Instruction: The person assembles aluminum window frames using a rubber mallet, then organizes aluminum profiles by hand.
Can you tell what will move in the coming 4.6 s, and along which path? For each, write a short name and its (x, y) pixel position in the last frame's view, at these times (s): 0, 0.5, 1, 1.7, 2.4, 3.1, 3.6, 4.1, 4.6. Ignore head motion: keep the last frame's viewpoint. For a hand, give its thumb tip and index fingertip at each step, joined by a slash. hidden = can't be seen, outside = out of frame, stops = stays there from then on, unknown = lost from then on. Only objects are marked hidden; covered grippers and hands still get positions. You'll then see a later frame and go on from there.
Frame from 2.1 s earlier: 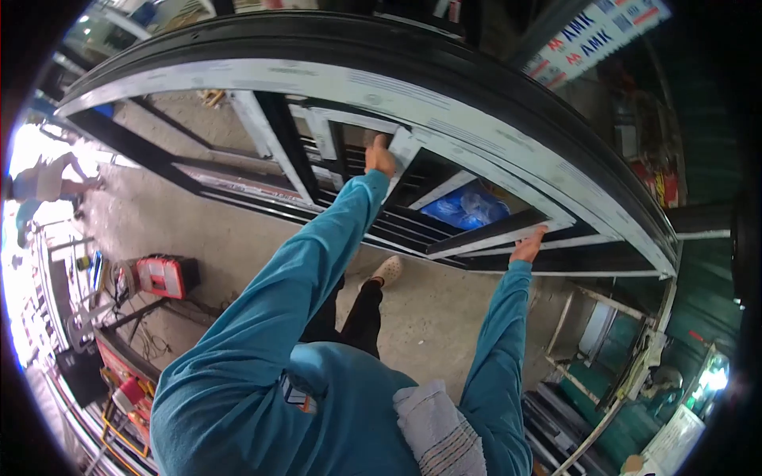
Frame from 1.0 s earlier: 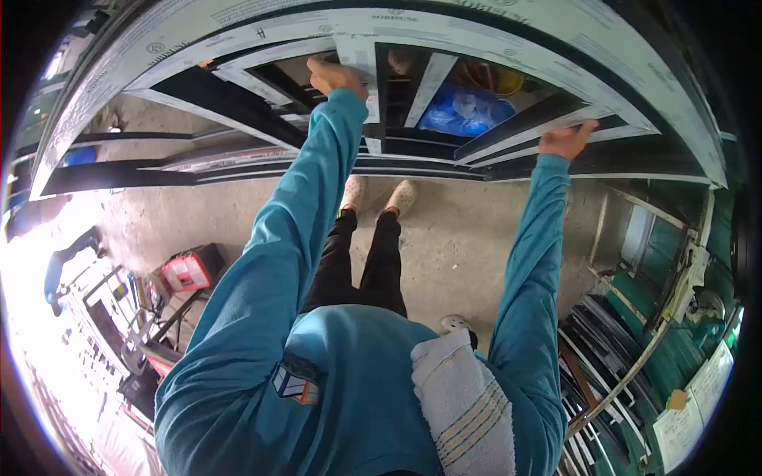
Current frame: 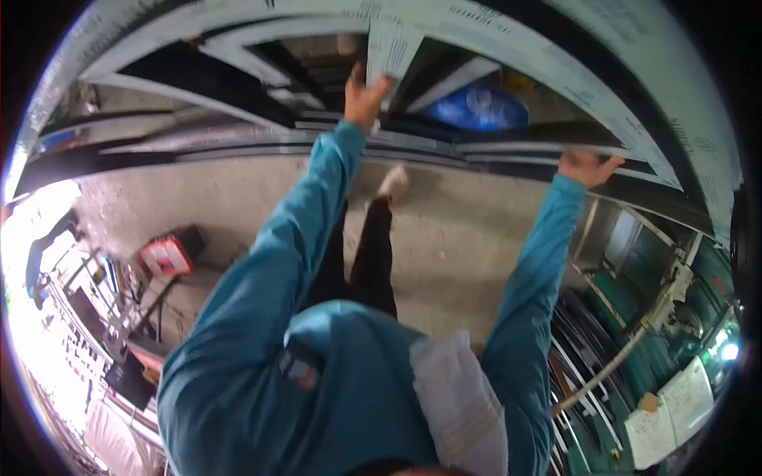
black aluminum window frame with center bar: (387, 69) (373, 79) (377, 72) (371, 75) (400, 115) (379, 104) (379, 104) (377, 122) (375, 125)
left hand: (391, 79)/(372, 64) (382, 83)/(365, 67) (382, 79)/(359, 65) (347, 91)/(325, 78) (135, 124)/(163, 102) (124, 126)/(125, 111) (68, 102)/(79, 76) (73, 124)/(87, 104) (87, 127)/(90, 111)
right hand: (622, 160)/(607, 138) (620, 164)/(600, 137) (620, 160)/(603, 132) (608, 154)/(589, 128) (473, 96)/(456, 75) (458, 112)/(438, 107) (561, 116)/(510, 91) (611, 144)/(545, 90) (595, 162)/(529, 107)

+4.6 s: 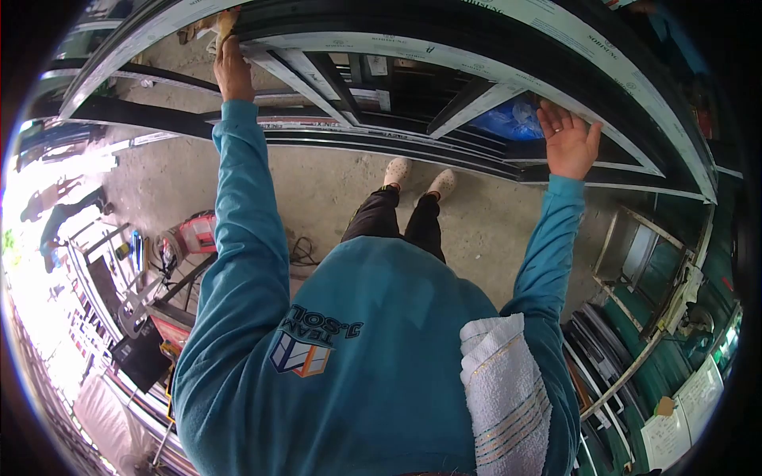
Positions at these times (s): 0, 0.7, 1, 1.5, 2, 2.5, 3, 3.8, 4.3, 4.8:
black aluminum window frame with center bar: (467, 107) (466, 119) (475, 115) (463, 119) (461, 125) (469, 119) (463, 124) (463, 124) (468, 116) (470, 105)
left hand: (238, 41)/(236, 33) (235, 68)/(232, 57) (234, 62)/(231, 54) (232, 78)/(230, 67) (230, 97)/(226, 84) (235, 81)/(227, 68) (229, 98)/(221, 86) (232, 96)/(226, 85) (232, 70)/(229, 60) (252, 47)/(232, 36)
right hand: (603, 124)/(565, 98) (625, 173)/(592, 138) (624, 165)/(600, 138) (529, 91)/(545, 73) (529, 72)/(554, 55) (540, 93)/(564, 84) (538, 98)/(560, 86) (538, 69)/(554, 54) (537, 113)/(548, 108) (472, 219)/(480, 211)

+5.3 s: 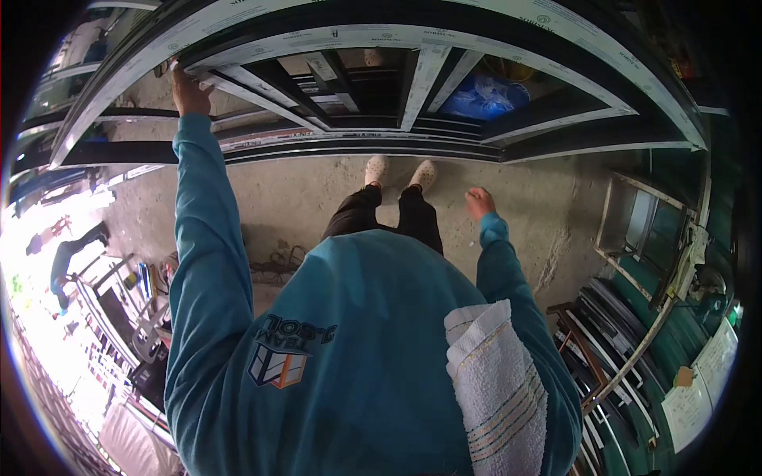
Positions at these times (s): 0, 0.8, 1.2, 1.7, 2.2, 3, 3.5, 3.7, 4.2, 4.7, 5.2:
black aluminum window frame with center bar: (420, 86) (404, 121) (399, 154) (391, 163) (380, 164) (412, 179) (407, 173) (409, 168) (410, 168) (408, 171) (393, 174)
small glazed window sash: (387, 74) (387, 74) (387, 74) (362, 77) (377, 113) (421, 146) (425, 143) (429, 133) (456, 147) (467, 150) (452, 160)
left hand: (187, 68)/(185, 58) (189, 147)/(183, 139) (189, 213)/(194, 196) (195, 226)/(196, 212) (203, 223)/(212, 209) (245, 215)/(245, 217) (242, 208)/(242, 212) (243, 207)/(242, 209) (242, 205)/(240, 209) (243, 208)/(241, 210) (243, 211)/(239, 213)
right hand: (465, 193)/(469, 189) (501, 195)/(488, 168) (447, 84)/(441, 59) (387, 45)/(401, 18) (381, 120)/(404, 108) (423, 139)/(459, 129) (437, 138)/(474, 136) (448, 127)/(485, 129) (481, 134)/(512, 137) (489, 151)/(508, 144) (477, 161)/(492, 145)

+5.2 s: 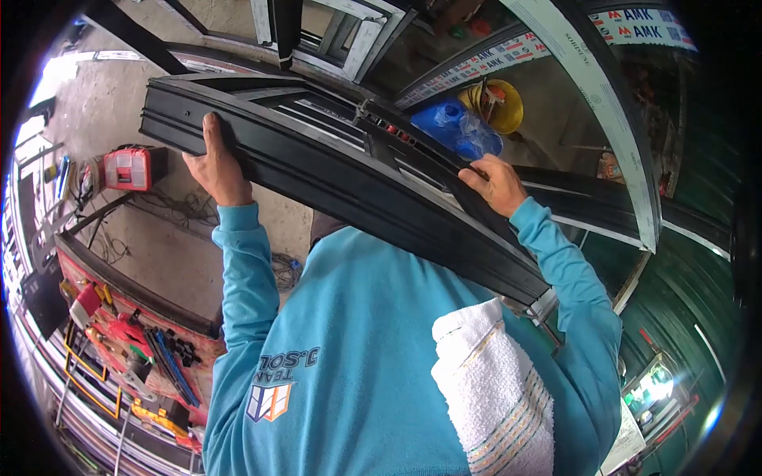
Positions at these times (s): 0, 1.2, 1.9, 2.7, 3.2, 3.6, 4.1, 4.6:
black aluminum window frame with center bar: (375, 152) (395, 175) (380, 161) (407, 169) stops
small glazed window sash: (441, 164) (457, 174) (431, 159) (439, 168) (431, 174) (437, 173) (439, 171) (452, 171)
left hand: (211, 116)/(200, 119) (208, 114)/(204, 120) (211, 136)/(201, 134) (377, 158)/(342, 141) (384, 157)/(348, 157) (392, 159)/(361, 166) (402, 161)/(369, 166) (407, 167)/(380, 170)
right hand: (461, 176)/(475, 169) (468, 200)/(482, 192) (451, 199)/(461, 211) (483, 216)/(493, 220) (472, 222)/(467, 219) (479, 219)/(483, 218) (490, 219)/(496, 219) (494, 225)/(497, 227)

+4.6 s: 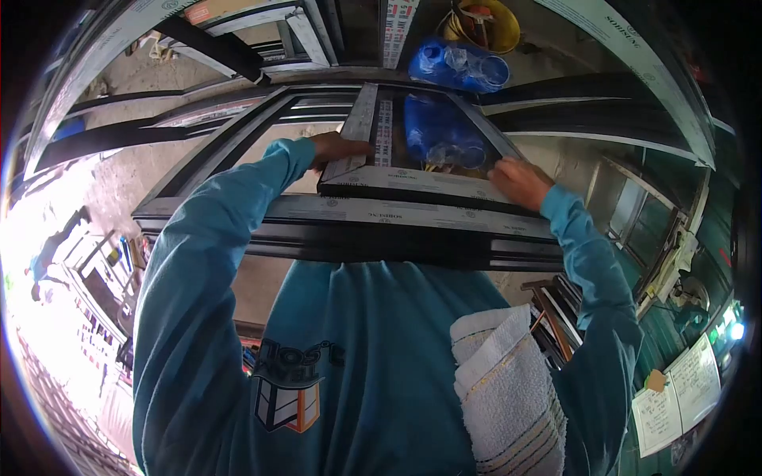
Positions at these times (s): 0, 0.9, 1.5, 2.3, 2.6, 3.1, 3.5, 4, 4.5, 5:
black aluminum window frame with center bar: (369, 145) (369, 145) (355, 136) (363, 92) (363, 85) (358, 80) (358, 80) (361, 79) (367, 74) (367, 54)
small glazed window sash: (420, 133) (430, 134) (439, 117) (455, 88) (451, 84) (458, 77) (452, 80) (450, 81) (446, 82) (446, 60)
left hand: (370, 151)/(355, 160) (383, 146)/(361, 158) (385, 118)/(353, 93) outside outside outside outside outside outside (319, 192)/(318, 192)
right hand: (494, 177)/(504, 175) (502, 191)/(508, 186) (514, 147)/(532, 126) (525, 32)/(533, 22) (524, 24)/(533, 16) (527, 23)/(539, 4) (535, 24)/(550, 15) (535, 30)/(546, 13) (522, 21)/(540, 12) outside

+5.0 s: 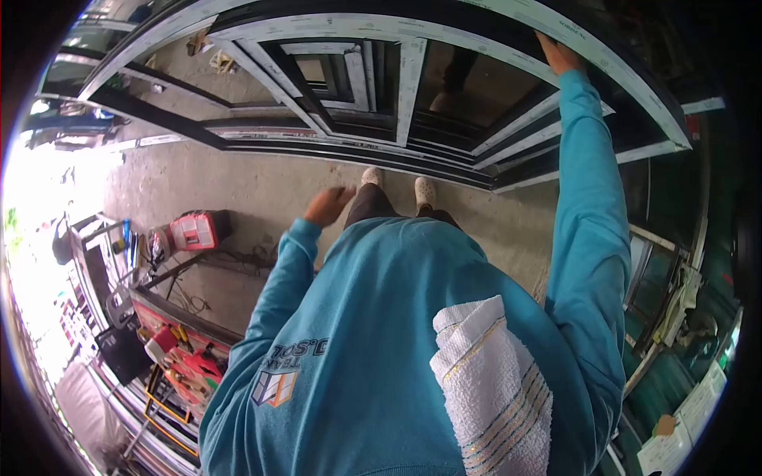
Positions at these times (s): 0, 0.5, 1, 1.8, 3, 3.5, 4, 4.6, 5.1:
left hand: (353, 188)/(350, 194) (329, 237)/(337, 245) (329, 253)/(338, 258) (327, 257)/(331, 259) (265, 38)/(231, 29) (265, 32)/(250, 20) (261, 54)/(234, 52) (257, 58)/(243, 52) (335, 295)/(337, 300)
right hand: (535, 29)/(551, 18) (540, 14)/(546, 9) (532, 45)/(537, 33) (461, 210)/(465, 207) (571, 101)/(579, 115) (574, 109)/(582, 123) (576, 111)/(584, 120) (562, 105)/(578, 114) (467, 233)/(472, 234)

